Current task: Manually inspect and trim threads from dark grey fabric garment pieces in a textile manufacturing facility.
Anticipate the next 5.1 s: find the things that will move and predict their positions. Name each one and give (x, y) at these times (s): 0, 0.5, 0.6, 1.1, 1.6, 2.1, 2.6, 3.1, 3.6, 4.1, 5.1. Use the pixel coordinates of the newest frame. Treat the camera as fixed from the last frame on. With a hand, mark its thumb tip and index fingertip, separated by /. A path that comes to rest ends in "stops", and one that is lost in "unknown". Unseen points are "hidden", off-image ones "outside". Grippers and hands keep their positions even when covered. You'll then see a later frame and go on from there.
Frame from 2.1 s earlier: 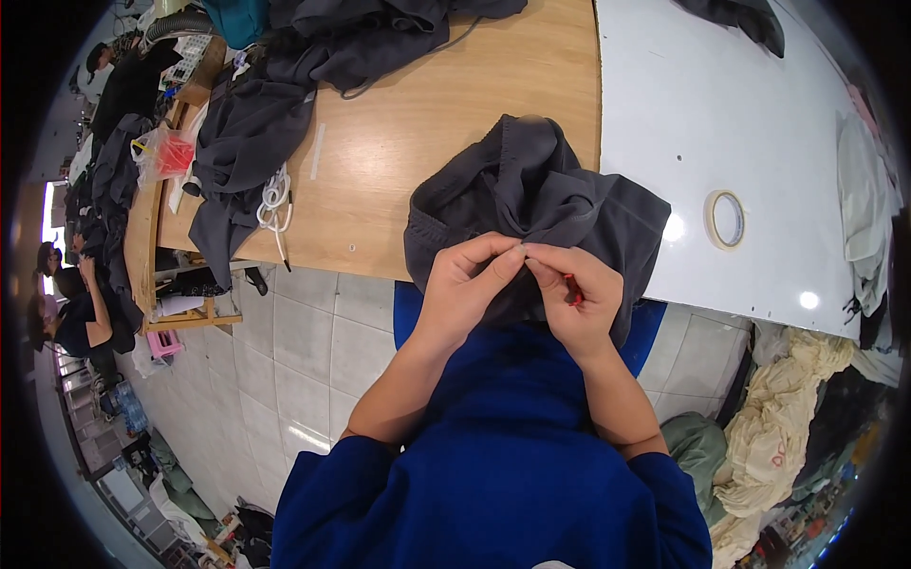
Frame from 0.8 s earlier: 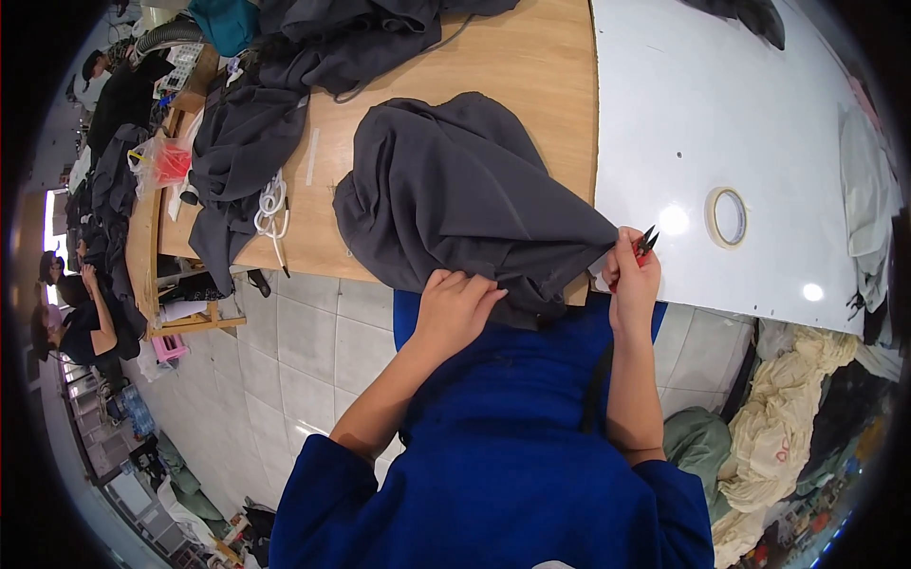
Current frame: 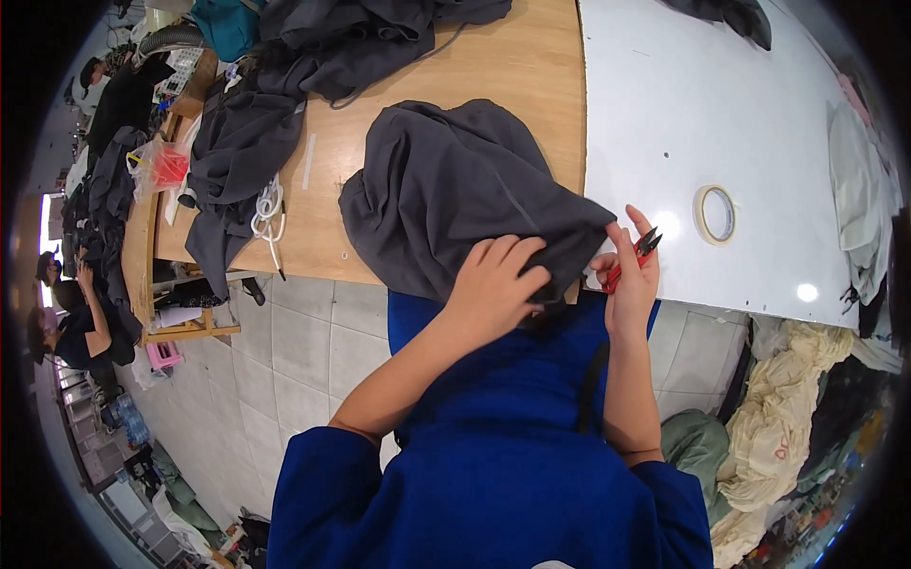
red thread snips: (635, 256) (626, 263) (603, 282) (565, 276) (573, 268) (567, 271) (564, 275) (615, 283) (612, 253) (577, 286) (598, 277)
left hand: (540, 299)/(539, 278) (507, 240)/(517, 229) (507, 243)/(520, 238) (508, 247)/(516, 241) (508, 247)/(518, 242) (506, 248)/(517, 243) (509, 255)/(519, 252) (517, 269)/(527, 269) (499, 248)/(513, 243) (508, 260)/(518, 256) (498, 255)/(510, 252)
right hand: (629, 233)/(625, 219) (627, 275)/(636, 241) (594, 286)/(602, 253) (561, 282)/(572, 257) (568, 279)/(577, 256) (566, 282)/(575, 259) (567, 286)/(575, 264) (591, 258)/(595, 255) (616, 270)/(627, 239) (563, 281)/(577, 258) (579, 278)/(585, 250)

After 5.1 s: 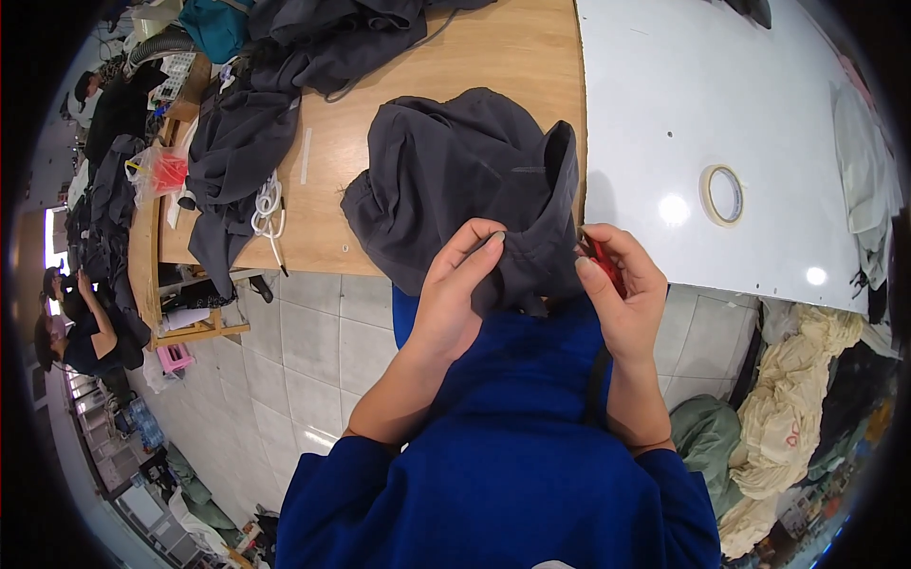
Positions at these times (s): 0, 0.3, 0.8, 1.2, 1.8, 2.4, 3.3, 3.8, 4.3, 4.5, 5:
red thread snips: (602, 260) (582, 290) (576, 269) (583, 299) (583, 286) (596, 315) (615, 361) (591, 284) (573, 281) (598, 283) (648, 312)
left hand: (497, 240)/(509, 236) (507, 263)/(512, 256) (501, 313)/(508, 300) (488, 221)/(528, 222) (491, 238)/(541, 241) (505, 241)/(529, 229) (505, 256)/(528, 243) (498, 250)/(528, 241) (505, 257)/(530, 247) (504, 255)/(532, 246) (485, 242)/(515, 227)
right hand: (582, 262)/(587, 232) (565, 285)/(561, 215) (554, 262)/(565, 215) (562, 279)/(574, 231) (561, 270)/(558, 226) (588, 305)/(613, 258) (565, 333)/(578, 318) (579, 292)/(592, 255) (570, 295)/(580, 261) (570, 293)/(585, 255) (591, 288)/(598, 276)

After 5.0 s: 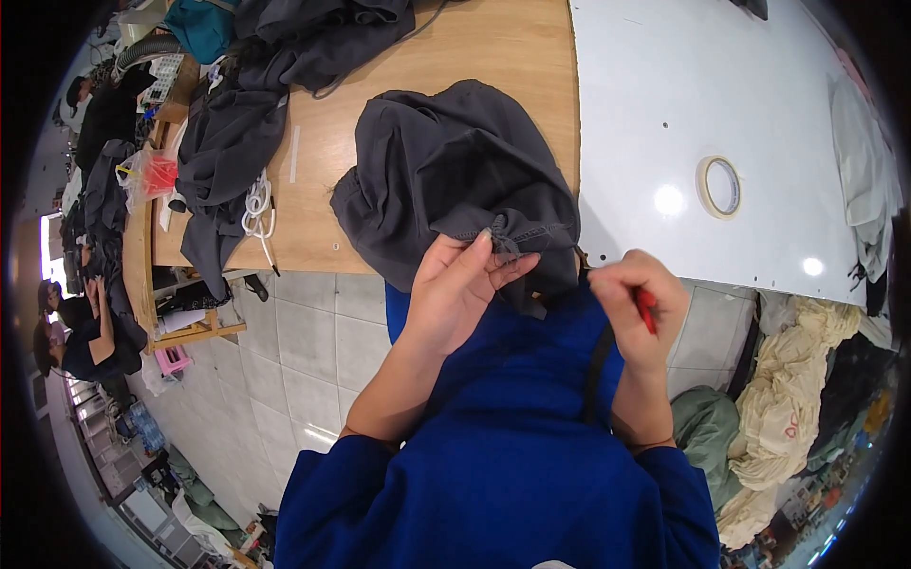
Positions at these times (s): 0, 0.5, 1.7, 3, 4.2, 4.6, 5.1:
red thread snips: (645, 309) (598, 259) (611, 321) (586, 267) (584, 270) (575, 274) (617, 265)
left hand: (476, 238)/(507, 222) (477, 240)/(509, 230) (487, 235)/(520, 227) (493, 244)/(521, 230) (514, 263)/(532, 246) (525, 271)/(543, 255) (521, 266)/(543, 253)
right hand: (586, 284)/(593, 272) (581, 269)/(596, 234) (573, 277)/(585, 269) (578, 277)/(594, 242) (574, 280)/(582, 240) (569, 288)/(578, 245) (576, 288)/(604, 236)

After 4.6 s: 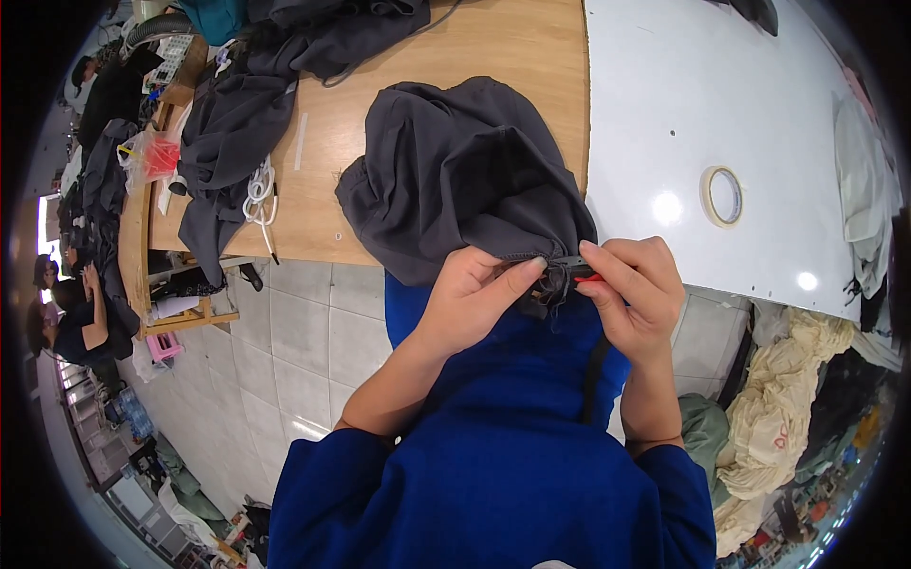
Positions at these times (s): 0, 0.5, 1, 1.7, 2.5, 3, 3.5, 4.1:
red thread snips: (582, 273) (624, 266) (590, 337) (591, 272) (618, 271) (604, 300) (607, 273) (582, 269)
left hand: (533, 268)/(551, 253) (530, 263)/(550, 252) (526, 259)/(548, 256) (524, 262)/(543, 254) (527, 263)/(546, 253) (547, 284)/(555, 272) (525, 260)/(529, 243) (534, 267)/(537, 248)
right hand: (575, 287)/(587, 245) (583, 288)/(612, 237) (557, 296)/(571, 278) (579, 280)/(597, 244) (591, 278)/(618, 241) (572, 283)/(576, 247) (585, 284)/(595, 262) (568, 280)/(583, 240)

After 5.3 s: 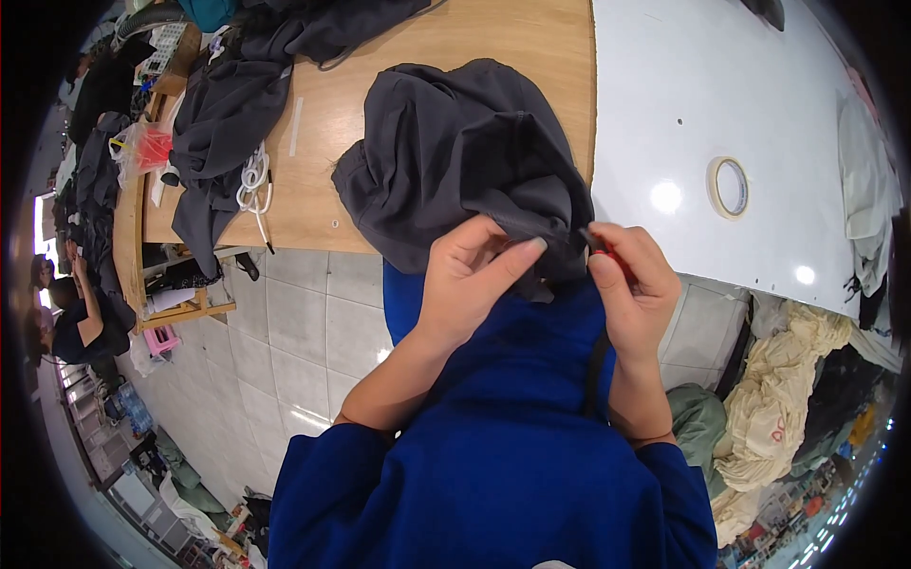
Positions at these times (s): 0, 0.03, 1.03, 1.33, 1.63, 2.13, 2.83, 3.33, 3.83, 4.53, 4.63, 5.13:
dark grey shorts: (463, 165) (462, 165) (471, 171) (476, 189) (470, 188) (511, 127) (491, 72) (506, 84) (505, 104) (491, 104) (499, 104) (486, 103)
red thread snips: (601, 249) (609, 249) (645, 236) (631, 225) (589, 209) (688, 200) (684, 176) (715, 209) (709, 228) (628, 214) (653, 222) (665, 234)
left hand: (534, 248)/(540, 228) (527, 242)/(533, 221) (514, 250)/(510, 236) (364, 147)/(370, 136) (351, 86)/(374, 88) outside (376, 118)/(370, 107) (366, 146)/(355, 145) (438, 178)/(437, 155) (562, 184)/(567, 166) (573, 179)/(571, 160) (524, 176)/(529, 179)
right hand: (579, 265)/(588, 231) (588, 261)/(596, 227) (612, 223)/(600, 243) (604, 205)/(582, 204) (573, 200)/(565, 194) (694, 164)/(665, 142) (664, 156)/(649, 147) (703, 186)/(685, 172) (701, 202)/(689, 187) (606, 195)/(596, 184) (631, 195)/(623, 179) (658, 208)/(650, 185)

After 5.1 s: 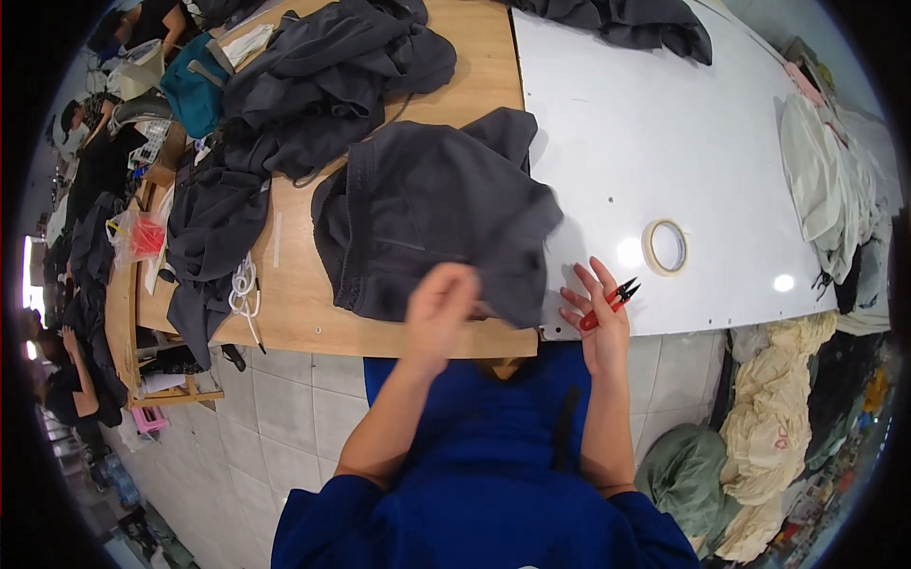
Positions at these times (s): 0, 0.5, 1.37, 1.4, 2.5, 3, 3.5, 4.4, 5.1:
dark grey shorts: (434, 220) (407, 219) (426, 239) (426, 241) (434, 254) stops
red thread snips: (609, 304) (552, 297) hidden hidden (569, 398) (572, 357) (574, 337) (563, 335) (563, 341)
left hand: (472, 281)/(477, 282) (424, 294)/(412, 278) (474, 292)/(487, 288) (476, 295)/(489, 289) (489, 321)/(502, 323) (503, 334)/(500, 299) (497, 326)/(496, 292) (499, 324)/(496, 291) (505, 328)/(499, 300)
right hand: (597, 284)/(591, 262) (528, 288)/(519, 271) (565, 341)/(569, 299) (559, 341)/(562, 302) (524, 361)/(531, 351) (527, 347)/(537, 322) (554, 355)/(567, 319) (551, 340)/(567, 313) (548, 343)/(564, 314)

